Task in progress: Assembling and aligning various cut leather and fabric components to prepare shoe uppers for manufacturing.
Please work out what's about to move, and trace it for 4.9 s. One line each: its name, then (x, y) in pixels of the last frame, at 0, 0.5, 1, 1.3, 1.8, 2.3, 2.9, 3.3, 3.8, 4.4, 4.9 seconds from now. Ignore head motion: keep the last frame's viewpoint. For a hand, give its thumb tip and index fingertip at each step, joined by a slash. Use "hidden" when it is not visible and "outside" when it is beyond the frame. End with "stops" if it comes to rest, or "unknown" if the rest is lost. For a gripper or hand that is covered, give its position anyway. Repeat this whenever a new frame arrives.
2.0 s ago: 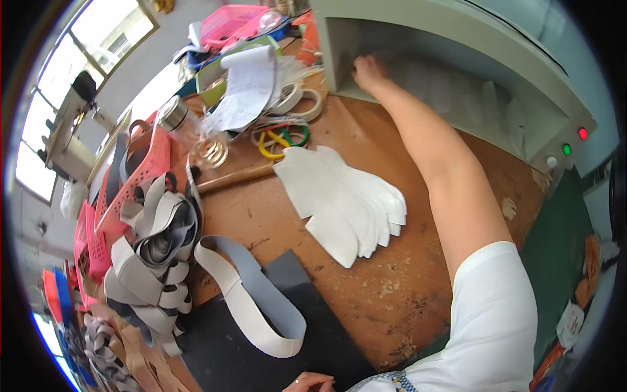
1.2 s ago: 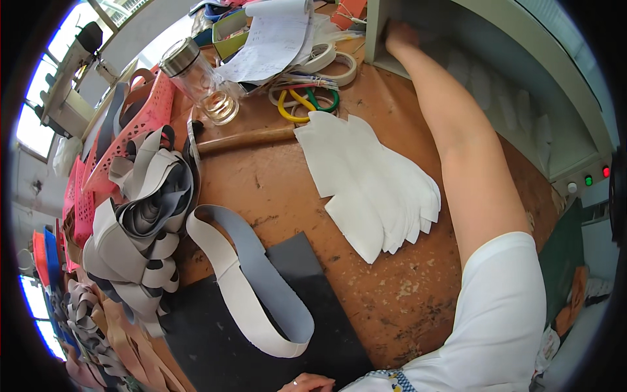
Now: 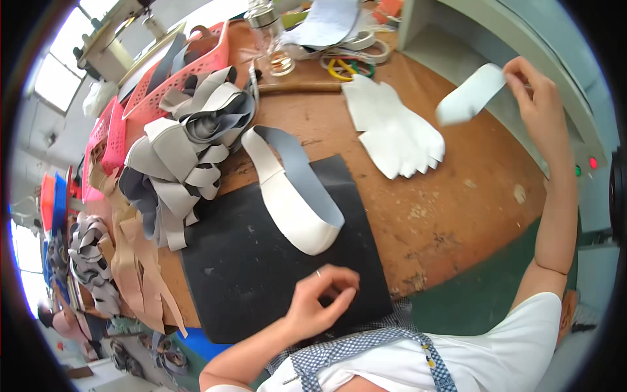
grey and cream shoe upper loop: (294, 194) (294, 194) (287, 177) (288, 230) (301, 232) (294, 232) (276, 233) (265, 233) (263, 239) (265, 243) (276, 245)
white oval reinforcement piece: (470, 94) (389, 297) (366, 274) (343, 274) (358, 265) (345, 258) (312, 265) (290, 265) (288, 272) (276, 287) (284, 281)
left hand: (350, 292)/(353, 280) (391, 300)/(389, 288) (315, 222)/(296, 217) (293, 253)/(302, 256) (305, 257)/(309, 243) (307, 263)/(318, 249) (297, 287)/(298, 268) (277, 294)/(277, 274) (290, 296)/(289, 278) (290, 302)/(287, 279) (291, 305)/(289, 288)
right hand: (512, 76)/(509, 79) (395, 328)/(379, 304) (368, 279)/(364, 255) (343, 287)/(340, 252) (356, 280)/(361, 239) (344, 273)/(350, 234) (319, 280)/(320, 256) (293, 281)/(298, 259) (296, 285)/(297, 261) (286, 287)/(287, 268) (282, 271)/(289, 230)

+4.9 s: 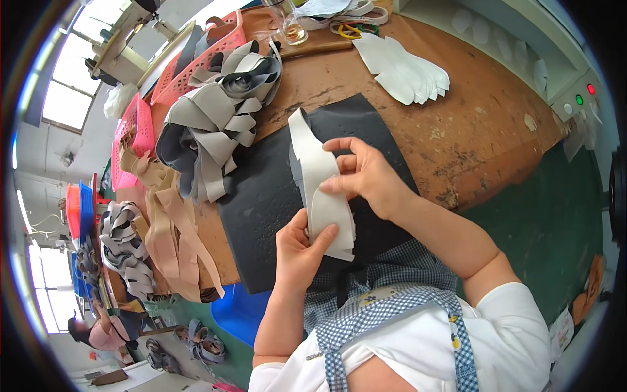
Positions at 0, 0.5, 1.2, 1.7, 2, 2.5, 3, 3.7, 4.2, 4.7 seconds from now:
grey and cream shoe upper loop: (315, 171) (320, 160) (368, 168) (366, 168) (371, 169) (378, 174) (383, 178) (320, 170) (317, 168) (315, 176)
white oval reinforcement piece: (326, 201) (333, 213) (369, 221) (348, 202) (354, 205) (369, 223) (379, 220) (325, 178) (316, 170) (313, 186)
left hand: (335, 224)/(331, 211) (318, 237)/(310, 214) (363, 241)/(360, 237) (358, 210)/(347, 193) (362, 209)/(353, 197) (374, 215)/(371, 205) (383, 222)/(359, 186) (284, 162)/(315, 152) (337, 200)/(321, 170) (290, 190)/(297, 179)
right hand: (324, 187)/(326, 154) (343, 213)/(314, 161) (378, 195)/(370, 206) (369, 235)/(361, 222) (374, 240)/(367, 230) (380, 247)/(372, 229) (386, 248)/(375, 226) (344, 167)/(364, 183) (326, 144)/(346, 168) (326, 169)/(337, 187)

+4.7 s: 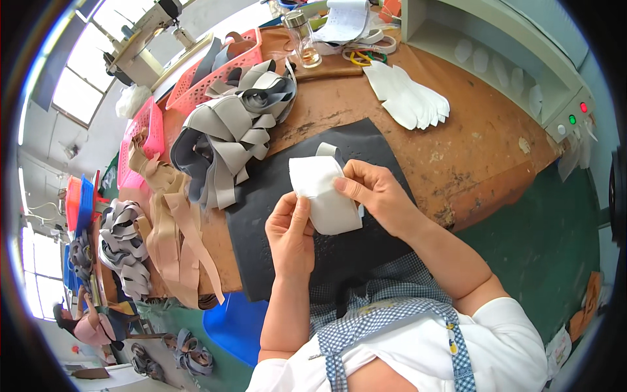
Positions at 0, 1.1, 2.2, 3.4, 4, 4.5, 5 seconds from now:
grey and cream shoe upper loop: (325, 186) (348, 177) (319, 159) stops
white oval reinforcement piece: (324, 194) (371, 131) hidden hidden hidden hidden hidden
tan lining strip: hidden (161, 257) (296, 239) (397, 222) (401, 223) (412, 221) (452, 215)
left hand: (302, 197)/(309, 188) (290, 216)/(274, 165) (254, 243)/(262, 237) (385, 247)/(402, 256) (391, 267)/(395, 255) (394, 266)/(394, 255) (353, 245)/(348, 234)
right hand: (337, 178)/(346, 196) (366, 123)/(359, 116) (311, 250)/(292, 225) (413, 238)/(404, 250) (406, 242)/(399, 245) (417, 251)/(402, 265) (454, 239)/(441, 226)

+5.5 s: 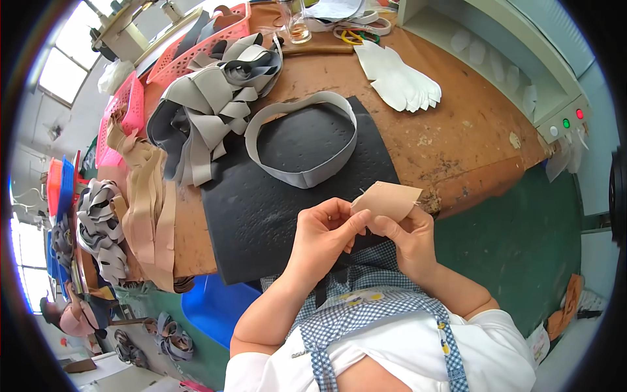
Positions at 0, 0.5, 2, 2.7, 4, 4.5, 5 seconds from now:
grey and cream shoe upper loop: (301, 140) (301, 140) (340, 195) (339, 194) (341, 189) (329, 131) (332, 177)
tan lining strip: (387, 201) (399, 205) (339, 185) (329, 188) (345, 232) (325, 78) (276, 182)
left hand: (368, 211)/(363, 220) (364, 212)/(354, 222) (328, 219)/(325, 199) (322, 220)/(317, 212) (326, 225)/(327, 213) (289, 175)/(291, 155) (322, 212)/(319, 199)
right hand: (380, 217)/(378, 202) (391, 229)/(383, 217) (353, 200)/(333, 195) (344, 209)/(335, 190) (340, 197)/(339, 181) (357, 111)/(337, 95) (347, 184)/(341, 165)

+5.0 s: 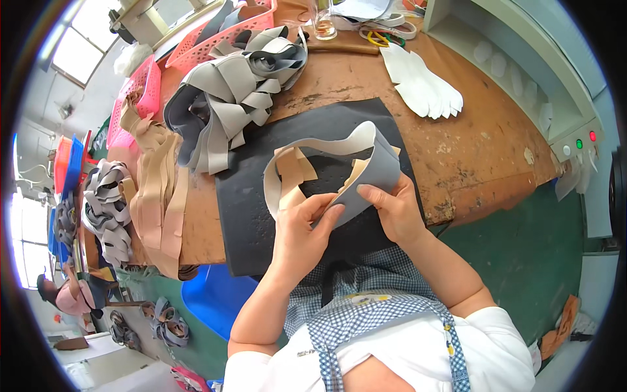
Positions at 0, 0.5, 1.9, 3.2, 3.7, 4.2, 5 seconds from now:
grey and cream shoe upper loop: (348, 176) (342, 184) (335, 201) (345, 171) (340, 168) (330, 181) (309, 187)
tan lining strip: (294, 178) (289, 180) (289, 194) (316, 194) (379, 157) (355, 169) (336, 176)
left hand: (339, 212)/(336, 198) (346, 209)/(343, 207) (349, 218)/(347, 211) (339, 245)/(340, 236) (325, 215)/(319, 206) (320, 209)/(334, 190) (322, 216)/(317, 200)
right hand: (366, 186)/(361, 166) (371, 187)/(364, 167) (357, 195)/(359, 184) (386, 112)/(379, 106) (362, 219)/(365, 199) (361, 228)/(363, 219) (337, 250)/(349, 232)

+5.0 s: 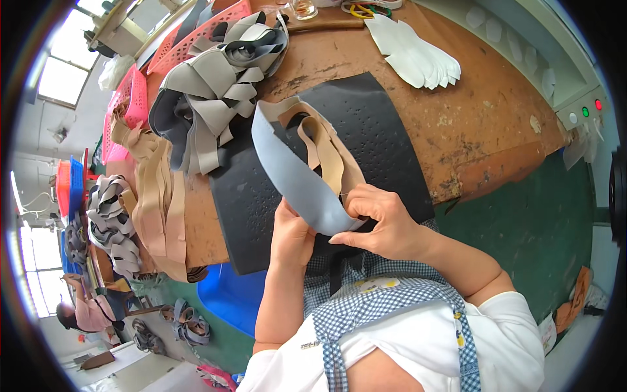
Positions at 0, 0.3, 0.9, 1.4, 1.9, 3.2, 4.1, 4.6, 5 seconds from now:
grey and cream shoe upper loop: (304, 176) (304, 182) (299, 188) (296, 183) (309, 179) (318, 177) (322, 177) (328, 173) (345, 114)
tan lining strip: (331, 162) (334, 157) (324, 164) (322, 164) (331, 165) (341, 159) (333, 153) (348, 160) (315, 107)
left hand: (320, 205)/(315, 188) (317, 213)/(315, 198) (291, 207)/(316, 195) (323, 215)/(315, 203) (322, 215)/(314, 201) (321, 205)/(316, 194) (306, 203)/(314, 197) (297, 202)/(299, 198) (332, 168)/(325, 137)
right hand: (339, 240)/(349, 220) (341, 236)/(348, 217) (340, 239)/(356, 221) (340, 232)/(347, 219) (346, 221)/(351, 215) (347, 215)/(348, 207) (338, 206)/(337, 200) (349, 197)/(347, 193) (354, 151)/(347, 147)

